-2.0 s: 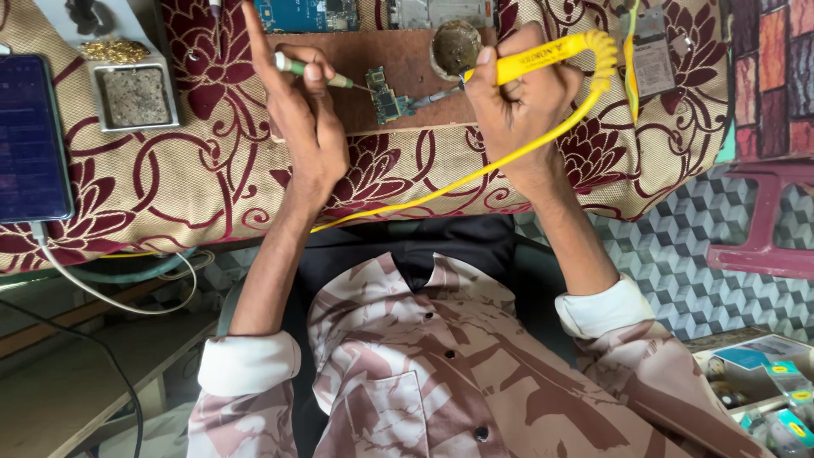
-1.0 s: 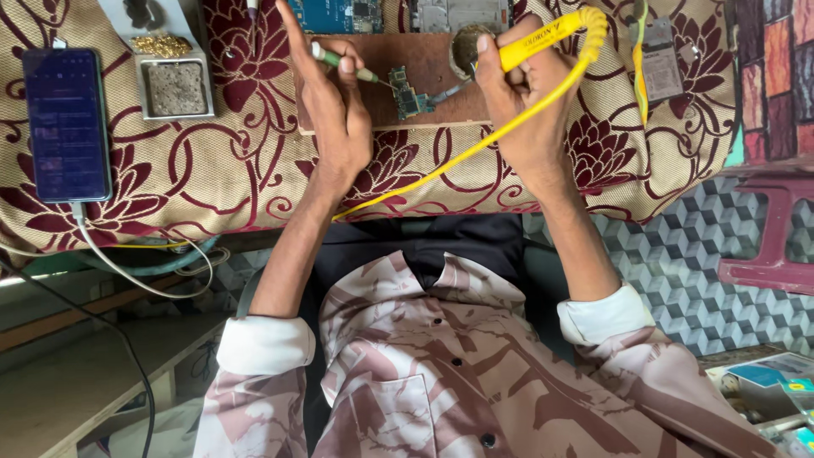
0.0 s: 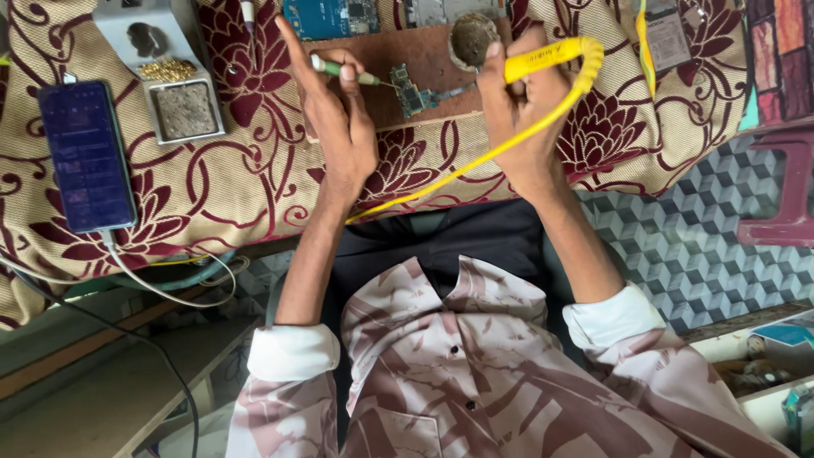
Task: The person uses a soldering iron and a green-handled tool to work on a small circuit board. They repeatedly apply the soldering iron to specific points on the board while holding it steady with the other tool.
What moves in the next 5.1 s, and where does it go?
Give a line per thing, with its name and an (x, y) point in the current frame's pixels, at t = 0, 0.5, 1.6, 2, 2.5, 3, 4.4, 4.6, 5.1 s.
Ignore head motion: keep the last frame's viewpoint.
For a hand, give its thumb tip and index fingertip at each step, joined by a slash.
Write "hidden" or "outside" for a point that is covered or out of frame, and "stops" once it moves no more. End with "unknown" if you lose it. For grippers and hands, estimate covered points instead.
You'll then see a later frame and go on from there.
yellow soldering iron: (513, 69) (528, 69) (514, 78) (565, 101) (554, 104) (526, 95) (513, 159) (523, 156) (508, 154)
green-handled screwdriver: (348, 74) (353, 78) (342, 75) (326, 83) (300, 91) (310, 89) (375, 102) (372, 108) (336, 82)
left hand: (346, 64)/(282, 34) (350, 71)/(287, 41) (333, 71)/(273, 28) (319, 80)/(255, 42) (290, 83)/(226, 61) (303, 79)/(240, 52) (364, 96)/(327, 50) (348, 109)/(335, 67) (324, 79)/(280, 45)
right hand: (491, 53)/(505, 83) (509, 48)/(518, 85) (491, 63)/(504, 90) (577, 101)/(573, 92) (559, 108)/(553, 93) (515, 93)/(515, 79) (505, 162)/(519, 148) (513, 171)/(529, 143) (499, 154)/(514, 140)

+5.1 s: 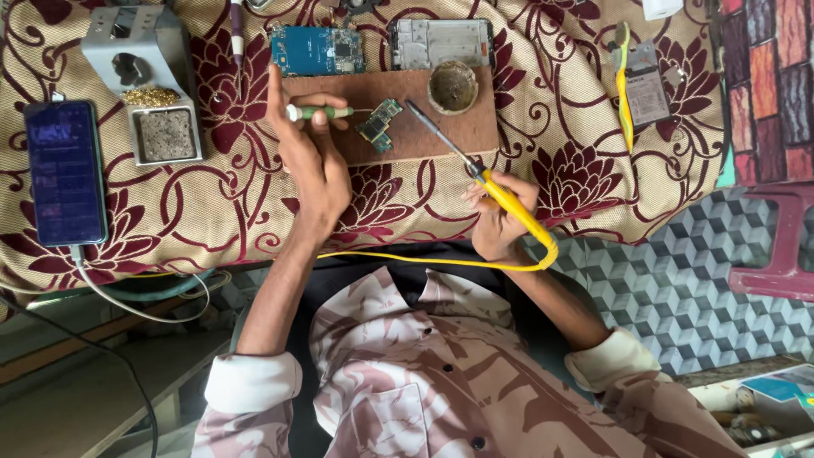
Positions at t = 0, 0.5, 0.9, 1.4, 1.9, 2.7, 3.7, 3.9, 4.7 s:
yellow soldering iron: (493, 190) (496, 202) (507, 188) (509, 183) (507, 182) (526, 163) (515, 173) (513, 173) (507, 170)
green-handled screwdriver: (326, 112) (343, 125) (321, 113) (316, 122) (319, 117) (327, 120) (318, 125) (327, 124) (331, 120)
left hand: (314, 108)/(272, 74) (335, 119)/(298, 75) (308, 113)/(264, 80) (296, 118)/(247, 82) (303, 112)/(263, 80) (314, 117)/(281, 82) (302, 125)/(260, 86) (309, 119)/(274, 84) (318, 117)/(283, 83)
right hand: (485, 189)/(500, 177) (491, 199)/(500, 188) (499, 203)/(512, 177) (516, 190)/(511, 171) (509, 182)/(508, 169) (544, 170)/(535, 152) (524, 182)/(518, 162) (525, 180)/(519, 161) (513, 163)/(507, 160)

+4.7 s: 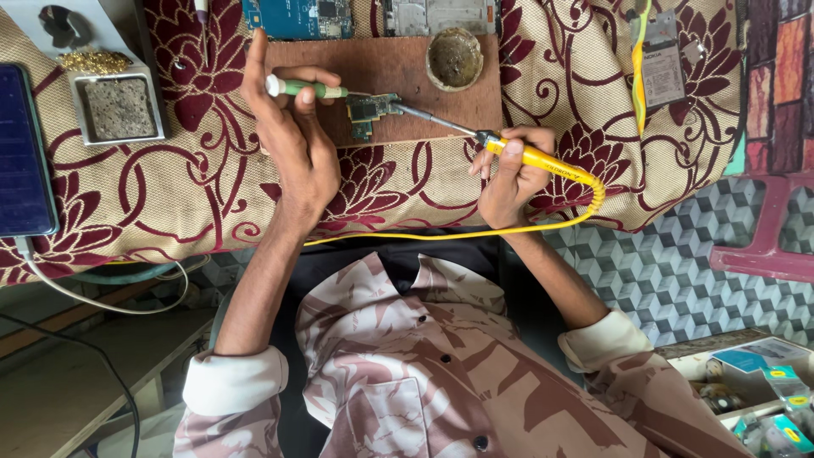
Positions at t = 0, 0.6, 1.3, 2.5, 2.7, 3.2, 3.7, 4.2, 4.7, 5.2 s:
yellow soldering iron: (506, 149) (508, 154) (510, 146) (523, 142) (522, 122) (515, 57) (518, 124) (530, 109) (520, 99) (517, 90)
green-handled screwdriver: (314, 90) (311, 91) (314, 90) (329, 81) stops
left hand: (300, 86)/(258, 45) (292, 83)/(253, 42) (294, 88)/(255, 42) (316, 102)/(273, 30) (319, 87)/(277, 29) (331, 66)/(281, 20) (324, 65)/(281, 20) (325, 66)/(278, 21) (323, 66)/(276, 24) (318, 71)/(279, 29)
right hand: (513, 142)/(506, 139) (517, 152)/(508, 140) (517, 146)/(509, 133) (531, 135)/(527, 132) (529, 109)/(531, 110) (497, 34)/(491, 43) (525, 107)/(520, 110) (536, 94)/(527, 102) (523, 78)/(518, 88) (507, 68)/(507, 84)

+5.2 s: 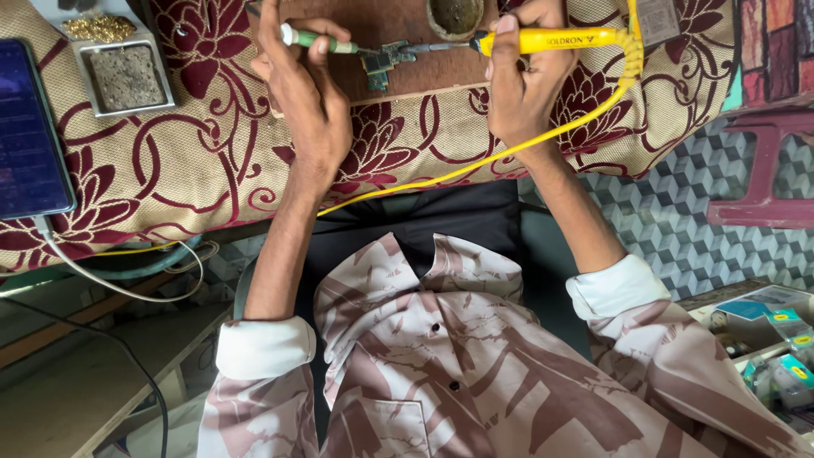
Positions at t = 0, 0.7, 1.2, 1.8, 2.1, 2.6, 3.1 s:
yellow soldering iron: (515, 42) (506, 33) (523, 95) (502, 133) (519, 114) (507, 116) (508, 108)
green-handled screwdriver: (326, 43) (325, 49) (331, 57) (318, 70) (319, 70) (317, 69) (309, 64)
left hand: (315, 41)/outside (310, 65)/outside (319, 88)/outside (303, 86)/(245, 20) (302, 87)/(248, 19) (301, 83)/(245, 16) (303, 67)/(306, 41)
right hand: (504, 20)/(504, 37) (493, 15)/(498, 39) (525, 107)/(530, 82) (497, 148)/(507, 123) (534, 109)/(525, 103) (511, 108)/(503, 104) (511, 99)/(504, 95)

